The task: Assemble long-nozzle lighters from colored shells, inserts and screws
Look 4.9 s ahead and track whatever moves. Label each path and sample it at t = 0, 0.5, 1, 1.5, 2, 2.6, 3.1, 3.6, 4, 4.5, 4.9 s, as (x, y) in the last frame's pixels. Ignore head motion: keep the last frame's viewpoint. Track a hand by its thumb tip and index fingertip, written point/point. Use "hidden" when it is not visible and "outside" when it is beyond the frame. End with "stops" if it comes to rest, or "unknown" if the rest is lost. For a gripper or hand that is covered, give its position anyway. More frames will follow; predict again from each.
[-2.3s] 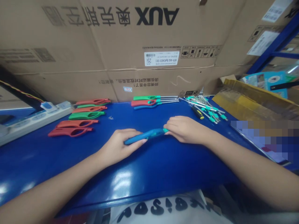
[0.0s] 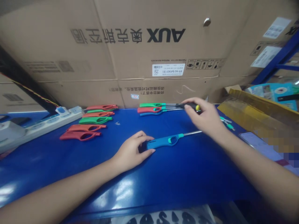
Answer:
blue long-nozzle lighter: (168, 141) (161, 142) (161, 143) (161, 143) (165, 142) (168, 141) stops
black and yellow screwdriver: (189, 106) (132, 115) (132, 114) (131, 116) (153, 108) (172, 117) (174, 117) (175, 119) stops
small silver screw: hidden hidden hidden (116, 123) (129, 127) (148, 136) (152, 138) (155, 140) (155, 138) stops
left hand: (154, 150)/(155, 141) (153, 151)/(156, 139) (152, 151)/(155, 140) (152, 150)/(155, 140) (154, 150)/(155, 138) (142, 153)/(149, 142) (146, 145)/(147, 146) (127, 126)/(128, 127) (144, 137)/(146, 134) (125, 121)/(124, 122) (118, 121)/(120, 121)
right hand: (186, 108)/(182, 106) (132, 113)/(130, 114) (132, 112)/(131, 113) (132, 113)/(130, 115) (158, 93)/(155, 103) (175, 103)/(171, 112) (176, 105)/(174, 113) (176, 107)/(174, 113) (179, 107)/(176, 111) stops

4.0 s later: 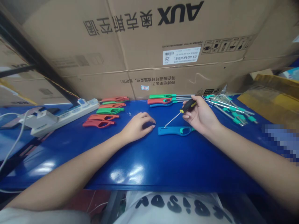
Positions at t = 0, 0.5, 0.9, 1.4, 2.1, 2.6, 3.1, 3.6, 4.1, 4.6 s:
small silver screw: (165, 128) (167, 128) (167, 128) (163, 129) (164, 134) (164, 135) (162, 128) (160, 125) stops
left hand: (154, 126)/(155, 124) (136, 111)/(135, 113) (130, 111)/(131, 112) (161, 130)/(162, 124) (164, 135)/(164, 135) (165, 136)/(165, 137) (161, 127)/(161, 128) stops
right hand: (191, 96)/(188, 101) (191, 97)/(189, 101) (191, 97)/(189, 102) (191, 96)/(187, 101) (187, 96)/(184, 104) (195, 87)/(189, 99) (204, 86)/(198, 92) (201, 87)/(200, 91) (201, 87)/(201, 92) (191, 99)/(197, 91)

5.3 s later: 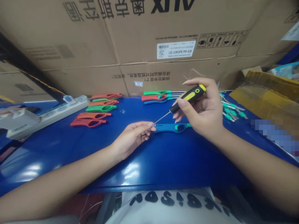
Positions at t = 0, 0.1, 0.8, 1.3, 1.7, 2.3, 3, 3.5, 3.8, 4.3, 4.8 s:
blue long-nozzle lighter: (173, 128) (173, 128) (173, 128) (173, 127) (173, 128) (172, 130) (172, 132) (172, 132) (172, 132) (173, 133) (183, 133)
black and yellow screwdriver: (182, 102) (182, 102) (182, 103) (181, 104) (178, 108) (175, 110) (176, 110) (176, 111) (176, 111) (172, 108) (174, 106)
small silver screw: (154, 124) (154, 124) (155, 127) (155, 129) (156, 129) (157, 130) (158, 132) (159, 133) (160, 133) hidden hidden
left hand: (154, 123)/(155, 125) (154, 124)/(155, 125) (156, 130)/(156, 130) (158, 135)/(159, 125) (157, 135)/(160, 125) (158, 136)/(158, 130) (159, 138)/(159, 133) (160, 140)/(159, 133) (160, 140)/(160, 131) (161, 141)/(162, 130) (169, 142)/(167, 136)
right hand: (178, 102)/(184, 85) (178, 102)/(184, 85) (176, 102)/(182, 87) (174, 107)/(179, 89) (169, 113)/(172, 94) (167, 116)/(169, 97) (166, 118)/(169, 98) (166, 118)/(168, 99) (167, 119)/(167, 99) (163, 117)/(162, 94) (167, 114)/(162, 94)

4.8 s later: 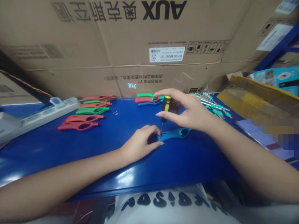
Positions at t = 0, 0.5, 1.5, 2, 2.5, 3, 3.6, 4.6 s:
black and yellow screwdriver: (165, 108) (165, 113) (165, 115) (163, 116) (166, 117) (164, 118) (166, 115) (169, 116)
right hand: (159, 115)/(154, 96) (163, 114)/(156, 96) (162, 119)/(153, 101) (162, 121)/(152, 105) (164, 117)/(155, 103) (166, 112)/(154, 104) (169, 112)/(156, 102) (163, 117)/(156, 104)

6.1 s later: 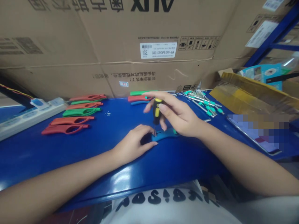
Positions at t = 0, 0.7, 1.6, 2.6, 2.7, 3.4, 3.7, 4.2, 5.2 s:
blue long-nozzle lighter: (168, 133) (167, 134) (169, 133) (168, 134) (168, 133) (169, 134) (163, 137) (158, 137) (147, 118)
black and yellow screwdriver: (157, 113) (157, 116) (156, 111) (160, 114) (156, 112) (156, 115) (153, 119) (156, 119) (191, 84)
left hand: (157, 143)/(155, 137) (157, 143)/(155, 137) (157, 143)/(155, 137) (156, 142)/(155, 136) (156, 142)/(155, 136) (157, 143)/(155, 135) (156, 143)/(155, 134) (155, 143)/(156, 133) (133, 124)/(136, 118)
right hand: (160, 110)/(147, 101) (158, 117)/(148, 108) (159, 109)/(146, 98) (152, 120)/(145, 102) (156, 114)/(143, 100) (159, 113)/(145, 105) (151, 125)/(145, 114) (149, 126)/(144, 114) (187, 87)/(188, 83)

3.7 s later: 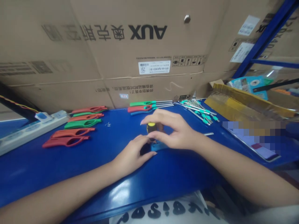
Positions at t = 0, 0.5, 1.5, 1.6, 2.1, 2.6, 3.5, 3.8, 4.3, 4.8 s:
blue long-nozzle lighter: (163, 146) (157, 147) (146, 128) (145, 123) (144, 115) stops
black and yellow screwdriver: (151, 130) (154, 130) (185, 96) (186, 98) (185, 103) (189, 105) (190, 104) (195, 105) (189, 108) (183, 110)
left hand: (155, 153)/(155, 143) (155, 153)/(155, 143) (132, 134)/(136, 128) (131, 129)/(133, 125) (134, 121)/(134, 117) (135, 120)/(135, 116) (134, 120)/(135, 116) (134, 120)/(135, 116) (133, 119)/(135, 116) (130, 114)/(130, 112)
right hand: (149, 136)/(143, 126) (147, 136)/(142, 126) (182, 98)/(182, 94) (184, 100)/(183, 96) (185, 105)/(181, 103) (189, 109)/(186, 105) (189, 107)/(186, 104) (193, 107)/(191, 104) (188, 111)/(186, 110) (181, 112)/(178, 109)

